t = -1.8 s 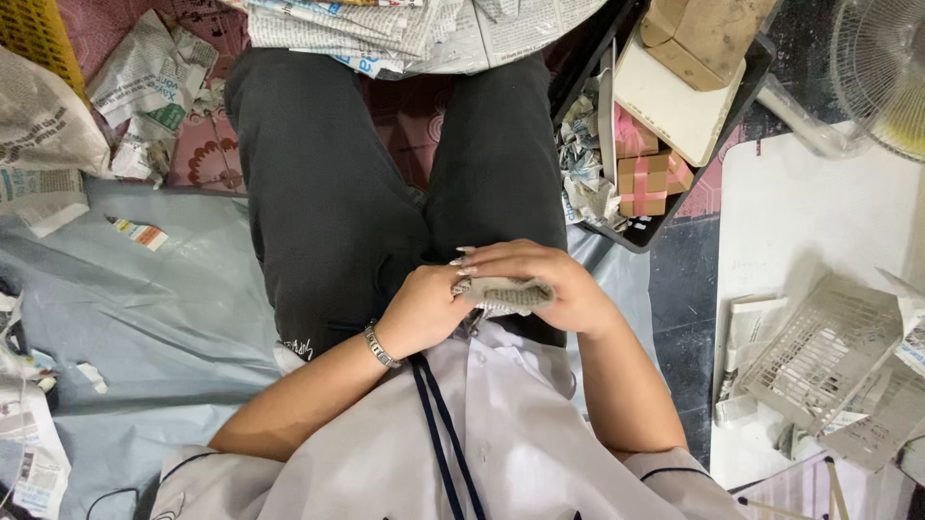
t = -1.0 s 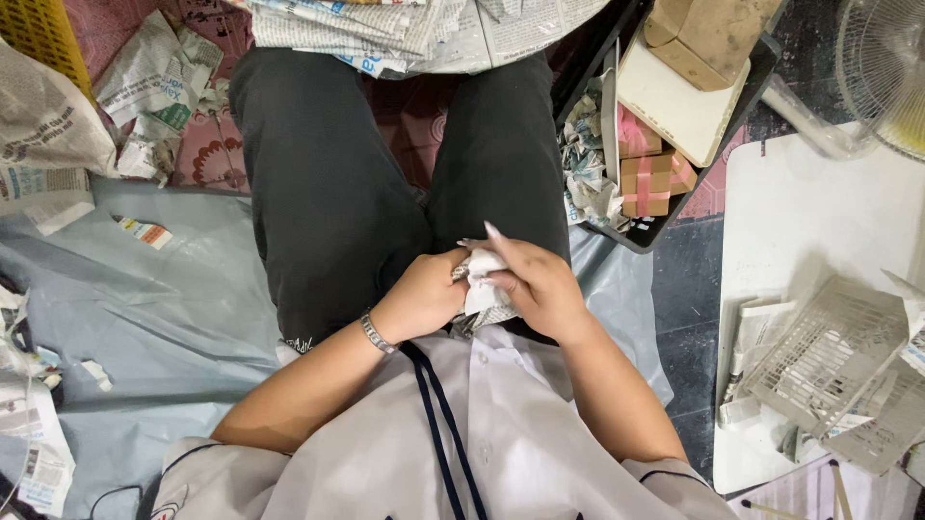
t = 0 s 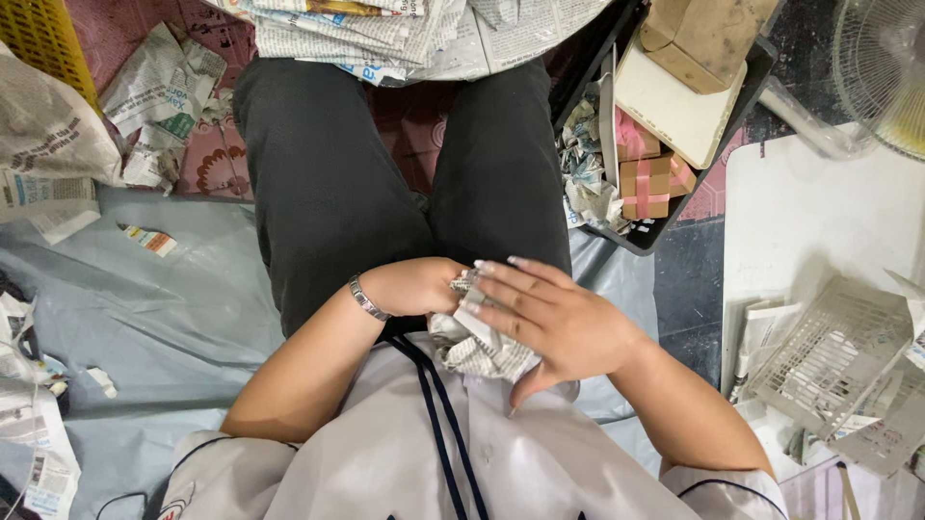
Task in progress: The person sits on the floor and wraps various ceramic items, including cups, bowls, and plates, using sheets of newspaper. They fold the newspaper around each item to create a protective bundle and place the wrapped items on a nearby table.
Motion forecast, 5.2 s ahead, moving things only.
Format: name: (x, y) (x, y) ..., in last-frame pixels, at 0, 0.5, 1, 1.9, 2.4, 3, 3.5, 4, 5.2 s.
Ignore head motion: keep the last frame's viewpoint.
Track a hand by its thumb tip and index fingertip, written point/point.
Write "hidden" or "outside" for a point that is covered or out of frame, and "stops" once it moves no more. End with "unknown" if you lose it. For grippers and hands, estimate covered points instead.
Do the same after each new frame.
small newspaper-wrapped ceramic bundle: (484, 335) (504, 286) (511, 281) (514, 275) (512, 269) (507, 263) (521, 238) (507, 255) outside
left hand: (472, 311)/(488, 311) (438, 230)/(469, 276) (500, 254)/(505, 231) (489, 241)/(490, 237) (494, 236)/(495, 223) (482, 211)/(482, 198) (510, 259)/(459, 183) (467, 201)/(478, 203) (427, 125)/(460, 138)
right hand: (517, 408)/(476, 303) (561, 303)/(537, 271) (551, 263)/(515, 254) (560, 252)/(532, 258) (558, 236)/(522, 245) (519, 232)/(500, 224) (577, 219)/(549, 191) (550, 240)/(515, 212) (622, 8)/(586, 3)

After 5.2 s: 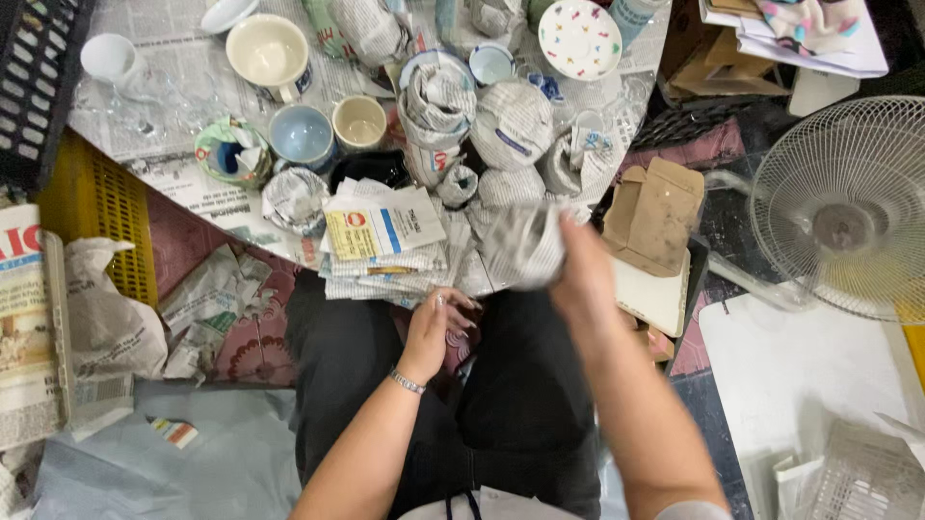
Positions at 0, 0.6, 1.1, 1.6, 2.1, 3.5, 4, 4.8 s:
small newspaper-wrapped ceramic bundle: (523, 246) (517, 68) (467, 69) stops
tall newspaper-wrapped bundle with red lettering: (434, 113) (434, 113) (434, 113) (434, 113) (429, 122) (428, 146) (444, 151) (443, 164)
left hand: (440, 297)/(464, 301) (489, 327)/(489, 328) (495, 333)/(493, 328) (498, 333)/(496, 326) (499, 333)/(495, 323) (483, 317)/(484, 305) (483, 315)/(483, 306) (448, 300)/(451, 302)
right hand: (567, 217)/(543, 214) (560, 52)/(554, 64) (527, 63)/(534, 35) (468, 166)/(455, 64) (449, 153)/(417, 89) (436, 174)/(409, 112) (443, 180)/(434, 127) (401, 236)/(391, 188)

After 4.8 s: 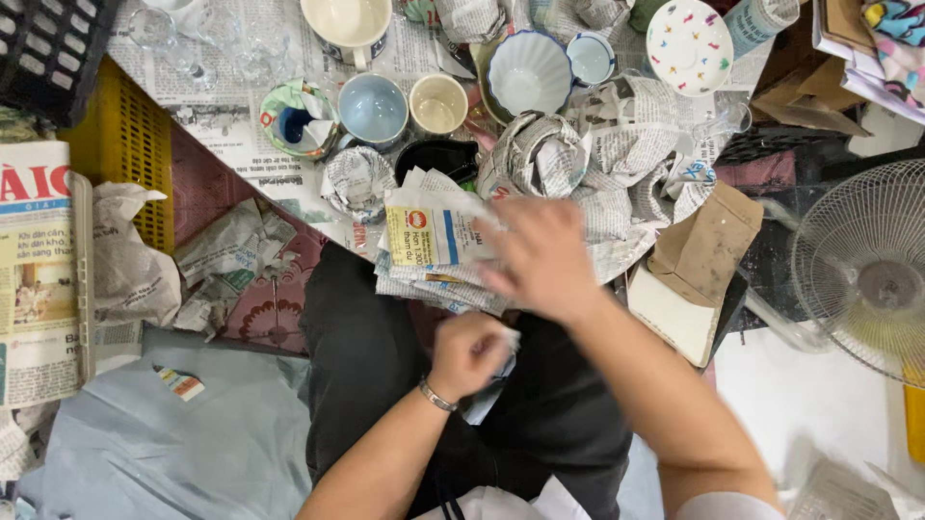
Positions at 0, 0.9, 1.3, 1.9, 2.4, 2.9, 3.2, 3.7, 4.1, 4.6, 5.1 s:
newspaper sheet with red masthead and yellow panel: (441, 235) (500, 306) (507, 375) (530, 424) (522, 426) (526, 438) (556, 453) (525, 424) (540, 410) (538, 401) (522, 395)
left hand: (507, 335)/(507, 333) (473, 326)/(480, 307) (521, 394)/(502, 382) (532, 412)/(520, 421) (507, 422)/(503, 438) (484, 419)/(466, 409) (520, 464)/(524, 444) (477, 389)/(466, 369) (522, 430)/(511, 433) (576, 459)/(583, 395) (584, 460)/(587, 408)
right hand: (473, 265)/(475, 214) (536, 317)/(546, 291) (528, 410)/(512, 375) (602, 464)/(574, 392) (570, 423)/(545, 407) (628, 446)/(566, 405) (644, 434)/(568, 391) (611, 415)/(606, 382) (613, 407)/(605, 406) (625, 374)/(641, 345) (440, 164)/(438, 155)

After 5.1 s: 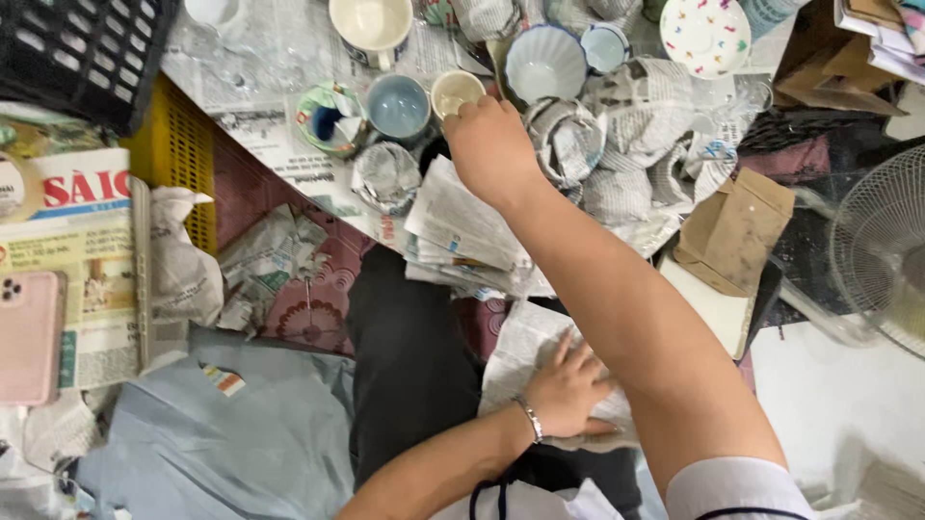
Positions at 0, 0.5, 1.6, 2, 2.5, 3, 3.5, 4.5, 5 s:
newspaper sheet with red masthead and yellow panel: (546, 373) (523, 362) (557, 362) (576, 372) (600, 390) (584, 416) (581, 398) (579, 390) (613, 377)
cream ribbed ceramic cup: (457, 95) (465, 95) (601, 402) (600, 384) (625, 371) (585, 437) (574, 418) hidden hidden
left hand: (611, 434)/(612, 383) (617, 406)/(624, 363) (613, 387)/(604, 351) (523, 362)/(485, 323) (550, 428)/(545, 441) (558, 459)/(545, 479) (557, 464)/(539, 444) (588, 433)/(602, 411) (612, 385)/(606, 375)
right hand: (461, 140)/(459, 133) (464, 125)/(463, 126) (633, 402)/(624, 388) (621, 404)/(617, 396) (651, 384)/(640, 383) (612, 456)/(608, 444) (613, 461)/(605, 463) (658, 444)/(645, 429) (586, 480)/(585, 472)

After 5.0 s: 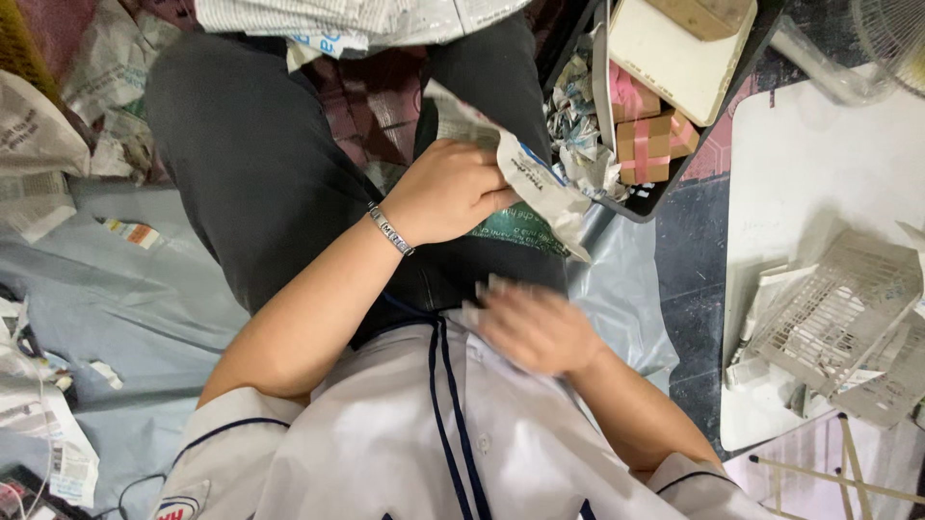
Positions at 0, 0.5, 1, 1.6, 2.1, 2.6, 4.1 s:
newspaper sheet with red masthead and yellow panel: (517, 188) (495, 170) (480, 227) (505, 231) (508, 219) (503, 212) (488, 339)
cream ribbed ceramic cup: hidden hidden hidden hidden (508, 219) (504, 231) (488, 339)
left hand: (515, 198)/(512, 188) (490, 160)/(502, 151) (492, 189)/(513, 171) (483, 307)/(506, 236) (498, 235)/(497, 157) (502, 267)/(476, 187) (483, 386)/(507, 288)
right hand: (488, 310)/(480, 301) (511, 239)/(516, 174) (506, 293)/(495, 222) (519, 278)/(514, 212) (502, 260)/(528, 180) (497, 246)/(529, 205) (520, 317)/(486, 279)

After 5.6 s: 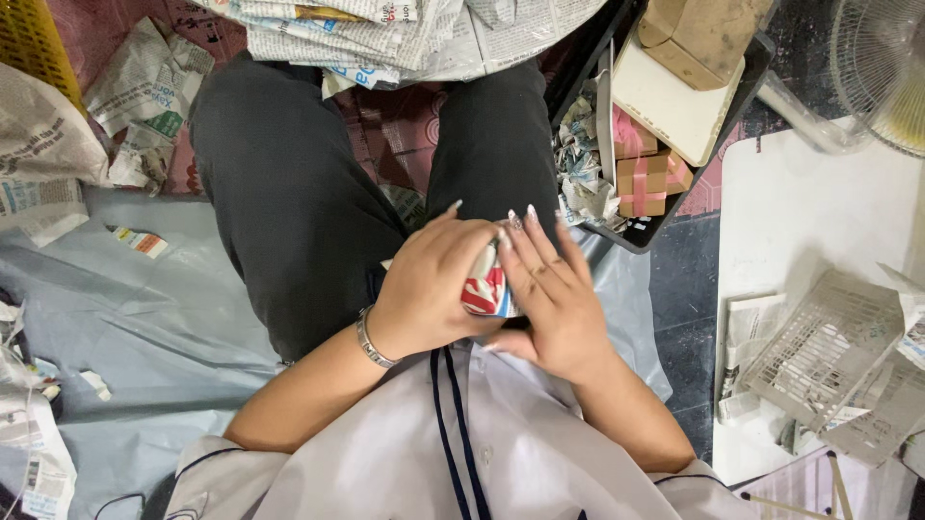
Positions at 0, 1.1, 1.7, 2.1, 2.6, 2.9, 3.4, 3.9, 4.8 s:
newspaper sheet with red masthead and yellow panel: (488, 280) (498, 272) (505, 259) (520, 252) (508, 257) (506, 254) (505, 252) (499, 249) (507, 262)
cream ribbed ceramic cup: (488, 280) (498, 272) (505, 259) (511, 252) (505, 254) (504, 252) (505, 252) (499, 249) (507, 262)
left hand: (510, 313)/(502, 226) (499, 302)/(530, 282) (495, 313)/(457, 201) (509, 294)/(511, 212) (506, 291)/(506, 212) (505, 289)/(508, 211) (511, 295)/(510, 211) (502, 247)/(511, 216) (498, 257)/(517, 222)
right hand: (488, 344)/(509, 246) (506, 301)/(472, 234) (510, 282)/(491, 221) (562, 305)/(564, 206) (529, 295)/(520, 262) (504, 335)/(519, 260) (515, 271)/(526, 262) (529, 272)/(538, 253) (506, 257)/(529, 233)

